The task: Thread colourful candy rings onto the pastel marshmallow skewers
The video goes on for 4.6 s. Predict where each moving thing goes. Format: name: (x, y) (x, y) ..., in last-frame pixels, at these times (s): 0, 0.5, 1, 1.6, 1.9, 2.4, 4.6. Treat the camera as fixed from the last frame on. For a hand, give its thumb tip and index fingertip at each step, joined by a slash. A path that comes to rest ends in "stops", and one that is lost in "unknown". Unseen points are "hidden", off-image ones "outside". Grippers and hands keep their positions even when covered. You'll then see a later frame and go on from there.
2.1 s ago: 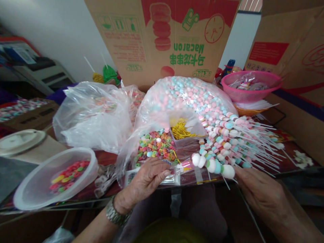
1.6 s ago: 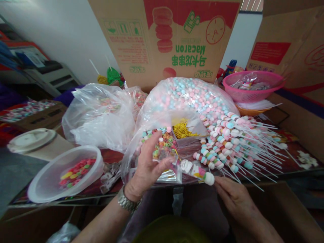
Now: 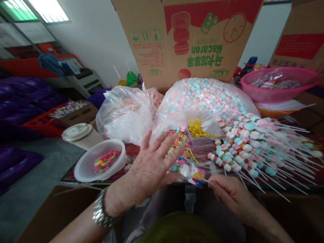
pastel marshmallow skewer: (186, 171) (185, 180) (173, 211) (169, 184) (171, 181) (176, 186) hidden
clear printed candy wrapper: (185, 170) (184, 180) (172, 212) (169, 184) (171, 181) (176, 186) hidden
gold twist tie: (193, 156) (193, 156) (193, 156) (190, 154) (193, 158) (177, 168) hidden
left hand: (183, 180)/(185, 158) (192, 183)/(192, 188) unknown
right hand: (211, 183)/(217, 199) (190, 178)/(191, 183) (193, 199)/(188, 195) (192, 155)/(192, 159) (196, 153)/(194, 157) (181, 171)/(176, 157) (248, 191)/(246, 187)

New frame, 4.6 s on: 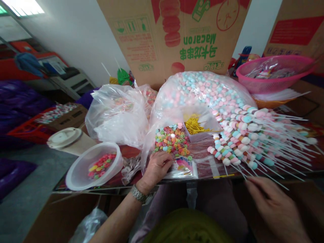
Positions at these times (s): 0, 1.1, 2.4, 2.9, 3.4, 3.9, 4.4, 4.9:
pastel marshmallow skewer: hidden hidden (233, 176) (214, 178) (198, 171) (196, 170) (183, 162) (174, 155)
clear printed candy wrapper: (180, 167) (213, 173) (197, 171) (196, 163) (190, 162) (194, 169) (179, 155) (173, 153)
left hand: (173, 160)/(174, 164) (204, 177)/(201, 183) (189, 172)/(196, 171) (197, 162)/(199, 164) unknown
right hand: (249, 183)/(246, 179) (233, 166)/(237, 179) (262, 192)/(251, 182) (237, 192)/(229, 195) (208, 184)/(209, 196) (201, 176)/(203, 188) (192, 179)/(193, 192) (190, 177)/(193, 191)

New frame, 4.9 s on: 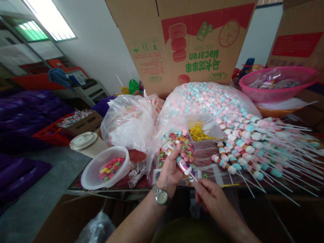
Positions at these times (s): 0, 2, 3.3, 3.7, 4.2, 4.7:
pastel marshmallow skewer: (179, 160) (198, 197) (184, 194) (180, 215) (189, 173) (188, 207)
clear printed candy wrapper: (178, 159) (198, 197) (184, 194) (180, 215) (189, 173) (189, 210)
left hand: (182, 145)/(182, 151) (195, 201)/(195, 200) (191, 179)/(193, 188) (190, 195)/(195, 196) (180, 167)/(182, 163) (180, 189)/(195, 183)
right hand: (193, 183)/(196, 198) (200, 198)/(202, 207) (193, 177)/(191, 154) (189, 198)/(192, 207) (192, 187)/(190, 189) (181, 193)/(184, 205)

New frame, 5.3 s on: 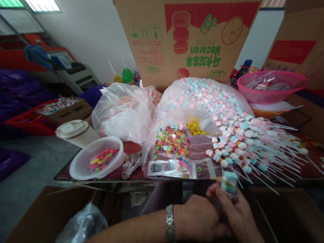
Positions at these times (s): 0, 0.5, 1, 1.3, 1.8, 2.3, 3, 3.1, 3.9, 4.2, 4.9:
pastel marshmallow skewer: hidden hidden hidden hidden hidden hidden (221, 168) (218, 171) (193, 167) (185, 160) (183, 161)
clear printed candy wrapper: hidden (181, 167) (190, 151) (199, 173) (209, 187) (187, 164) (190, 166) (193, 164) (189, 160) (182, 155) (179, 159)
left hand: (226, 224)/(216, 217) (175, 160)/(174, 163) (172, 165)/(174, 157) (200, 187)/(196, 154) (219, 197)/(212, 184) (184, 167)/(186, 171) (181, 167)/(190, 165) (182, 166)/(190, 164) (191, 146)/(193, 144) (185, 147)/(191, 156) (172, 139)/(174, 143)
right hand: (224, 191)/(222, 184) (250, 193)/(249, 184) (200, 147)/(198, 149) (209, 176)/(209, 184) (219, 190)/(219, 197) (237, 168)/(234, 172) (249, 187)/(240, 178) (251, 189)/(239, 180) (200, 185)/(199, 197) (196, 179)/(193, 186) (207, 188)/(200, 182)

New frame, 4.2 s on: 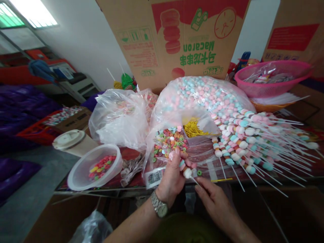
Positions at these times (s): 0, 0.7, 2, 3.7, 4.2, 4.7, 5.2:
pastel marshmallow skewer: (182, 165) (180, 166) (177, 168) (180, 167) (183, 166) (176, 150) (188, 172)
clear printed candy wrapper: (179, 160) (177, 163) (175, 163) (179, 165) (183, 166) (176, 150) (188, 172)
left hand: (180, 152)/(187, 160) (168, 143)/(170, 147) (174, 144)/(175, 153) (171, 144)/(172, 149) unknown
right hand: (194, 185)/(192, 192) (207, 193)/(199, 187) (191, 196)/(189, 207) (204, 189)/(200, 193) (207, 187)/(199, 182) (197, 180)/(190, 179) (208, 174)/(217, 189)

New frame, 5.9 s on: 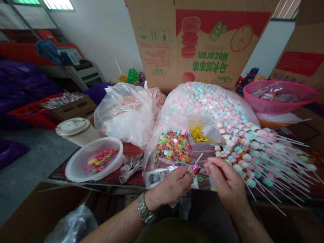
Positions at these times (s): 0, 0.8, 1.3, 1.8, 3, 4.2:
pastel marshmallow skewer: (184, 182) (177, 168) (173, 164) (175, 175) (179, 178) (186, 185)
clear printed candy wrapper: (184, 182) (177, 168) (173, 164) (175, 175) (179, 178) (186, 185)
gold twist tie: hidden hidden hidden hidden (207, 120) (195, 176)
left hand: (196, 176)/(195, 188) (178, 166)/(180, 171) (180, 160)/(178, 167) (181, 163)/(181, 168) (185, 165)/(185, 169) (194, 175)/(187, 166)
right hand: (204, 170)/(198, 169) (202, 138)/(207, 145) (196, 141)/(200, 145) (208, 130)/(205, 133) (208, 126)/(206, 132) (199, 179)/(196, 185)

